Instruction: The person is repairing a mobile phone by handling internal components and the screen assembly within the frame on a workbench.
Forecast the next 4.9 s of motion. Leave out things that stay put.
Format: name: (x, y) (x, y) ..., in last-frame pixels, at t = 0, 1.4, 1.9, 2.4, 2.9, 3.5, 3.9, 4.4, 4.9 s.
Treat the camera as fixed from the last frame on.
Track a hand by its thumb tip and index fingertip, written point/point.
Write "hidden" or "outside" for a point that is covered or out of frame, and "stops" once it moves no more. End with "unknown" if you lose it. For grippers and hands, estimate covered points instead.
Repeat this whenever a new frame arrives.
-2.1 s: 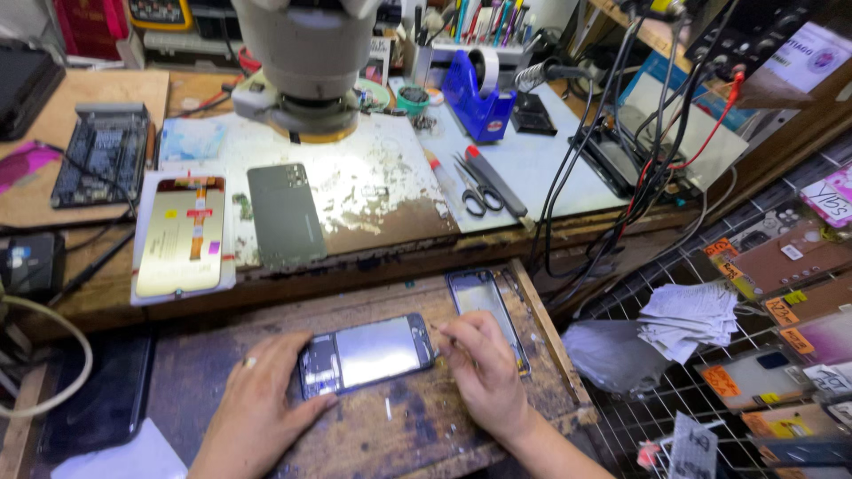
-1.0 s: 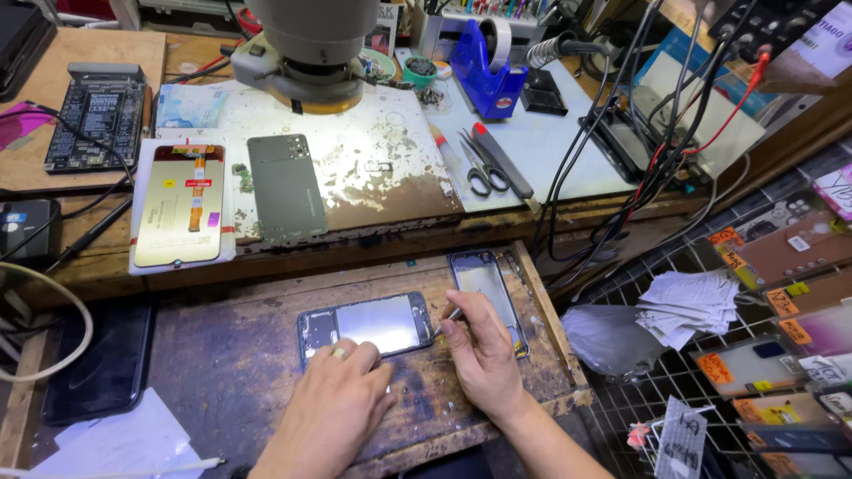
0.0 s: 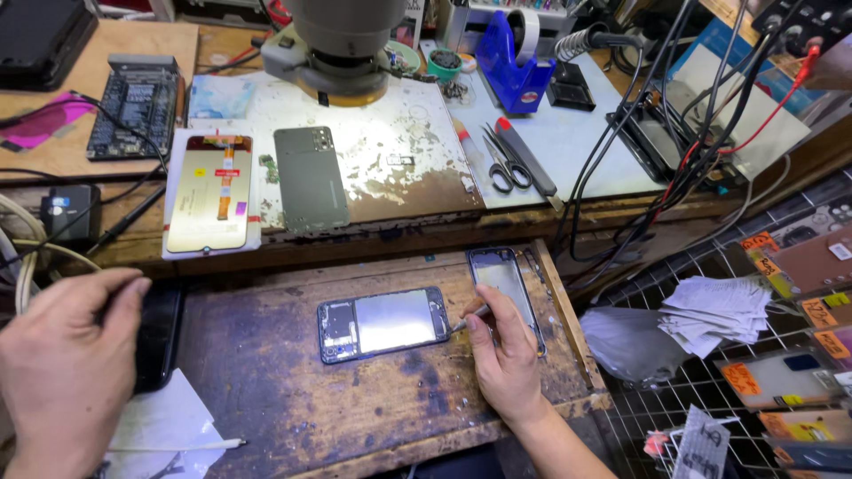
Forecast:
small metal screwdriver: (470, 318) (468, 316) (476, 311) (499, 313) (494, 315) (476, 319) (476, 318) (468, 313) (445, 315)
left hand: (139, 285)/(131, 283) (361, 353)/(348, 291) (368, 349)/(356, 294) (446, 328)/(437, 331) (451, 327)/(451, 323) (349, 358)/(334, 300) stops
right hand: (469, 321)/(479, 286) (459, 315)/(469, 284) (474, 325)/(485, 280) (495, 326)/(509, 286) (488, 327)/(505, 287) (474, 329)/(485, 289) (473, 327)/(482, 287) (468, 322)/(470, 281) (455, 332)/(443, 311)

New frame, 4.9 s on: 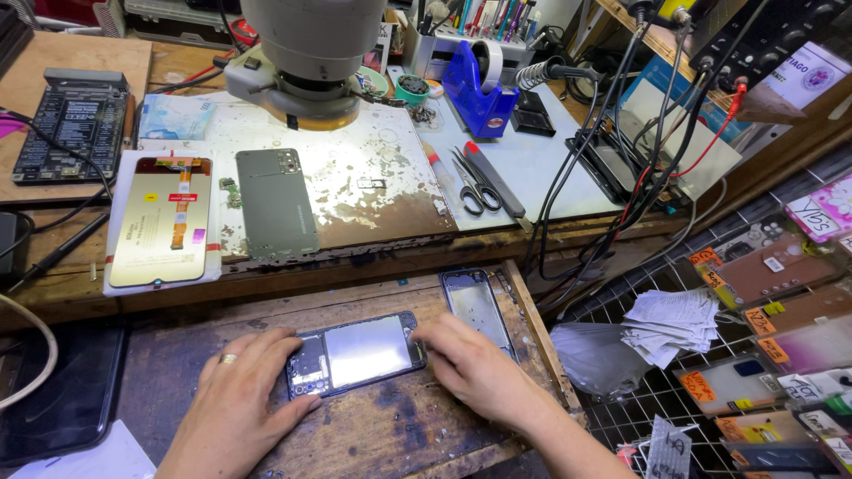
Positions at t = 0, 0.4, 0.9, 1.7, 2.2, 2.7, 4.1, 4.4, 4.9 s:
small metal screwdriver: (421, 343) (416, 349) (409, 355) (486, 301) (451, 338) (435, 351) (426, 353) (426, 348) (429, 346)
right hand: (432, 361)/(418, 339) (423, 362)/(408, 345) (427, 367)/(413, 348) (481, 307)/(480, 288) (452, 339)/(456, 320) (433, 348)/(433, 329) (428, 349)/(425, 320) (431, 354)/(424, 322) (430, 362)/(430, 323)

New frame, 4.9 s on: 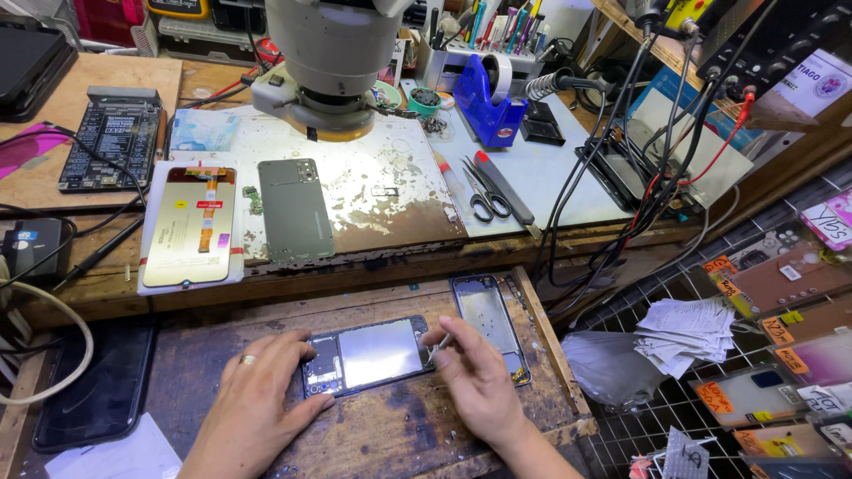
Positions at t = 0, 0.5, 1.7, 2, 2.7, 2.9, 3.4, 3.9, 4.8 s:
small metal screwdriver: (439, 346) (443, 352) hidden hidden hidden hidden (352, 377) (337, 380) (337, 378)
right hand: (441, 361)/(441, 323) (434, 363)/(440, 323) (428, 375)/(411, 352) (430, 367)/(416, 354) (495, 324)/(486, 302) (504, 312)/(494, 287) (363, 366)/(361, 351) (345, 374)/(340, 361) (347, 370)/(337, 346)

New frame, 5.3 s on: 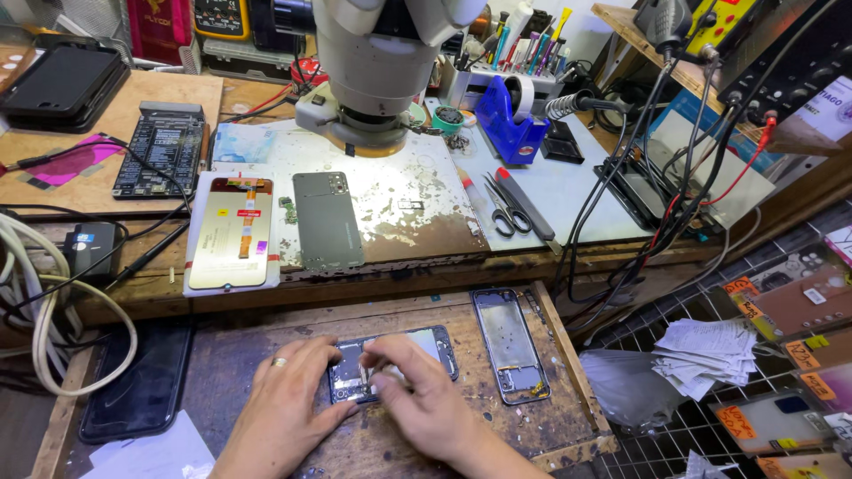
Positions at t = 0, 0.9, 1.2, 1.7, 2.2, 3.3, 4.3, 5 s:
small metal screwdriver: (366, 377) (379, 375) (374, 377) (371, 378) (405, 362) hidden (384, 352) (359, 346)
right hand: (375, 383)/(365, 353) (384, 375)/(377, 341) (376, 384)/(372, 353) (377, 386)/(369, 348) (394, 376)/(388, 335) (367, 398)/(356, 367) (389, 342)/(389, 330) (363, 352)/(351, 325)

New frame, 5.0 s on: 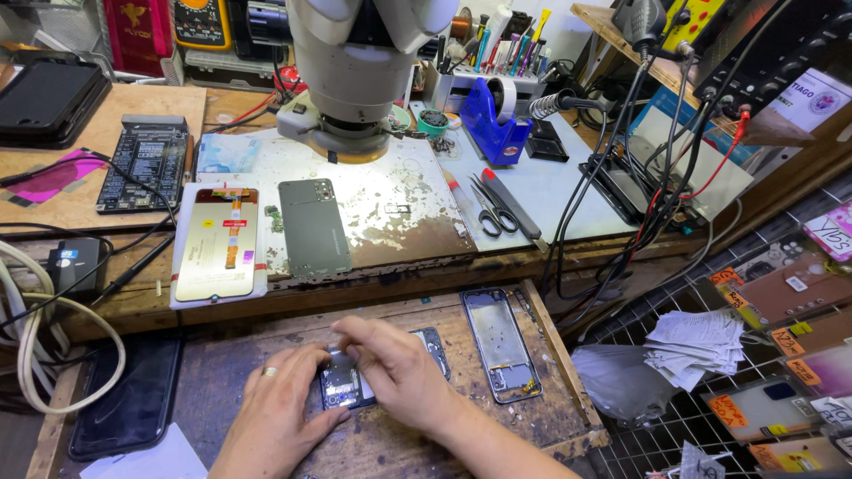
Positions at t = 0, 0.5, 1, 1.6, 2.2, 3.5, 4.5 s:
small metal screwdriver: (351, 350) (366, 351) (358, 351) (359, 356) (362, 354) (542, 309) (474, 297)
right hand: (355, 356)/(343, 330) (366, 346)/(358, 319) (364, 353)/(353, 327) (365, 357)/(359, 328) (361, 361)/(353, 327) (531, 311)/(535, 307) (460, 318)/(490, 266)

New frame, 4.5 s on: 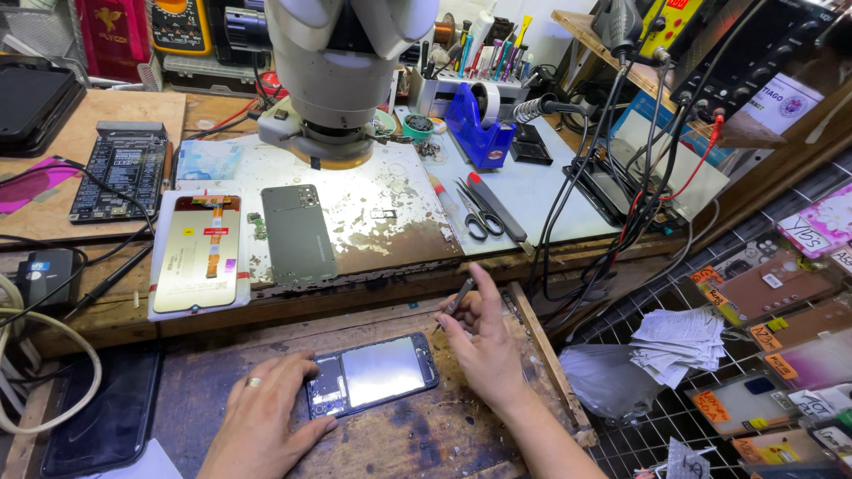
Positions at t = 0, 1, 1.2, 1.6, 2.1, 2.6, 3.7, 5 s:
small metal screwdriver: (458, 298) (351, 335) (344, 335) (338, 340) (338, 337) (338, 340) (340, 337) (329, 344)
right hand: (444, 319)/(473, 266) (345, 345)/(356, 308) (336, 343)/(341, 311) (337, 335)/(327, 310) (345, 334)/(331, 308) (344, 339)/(332, 310) (347, 335)/(334, 304) (344, 356)/(323, 319)

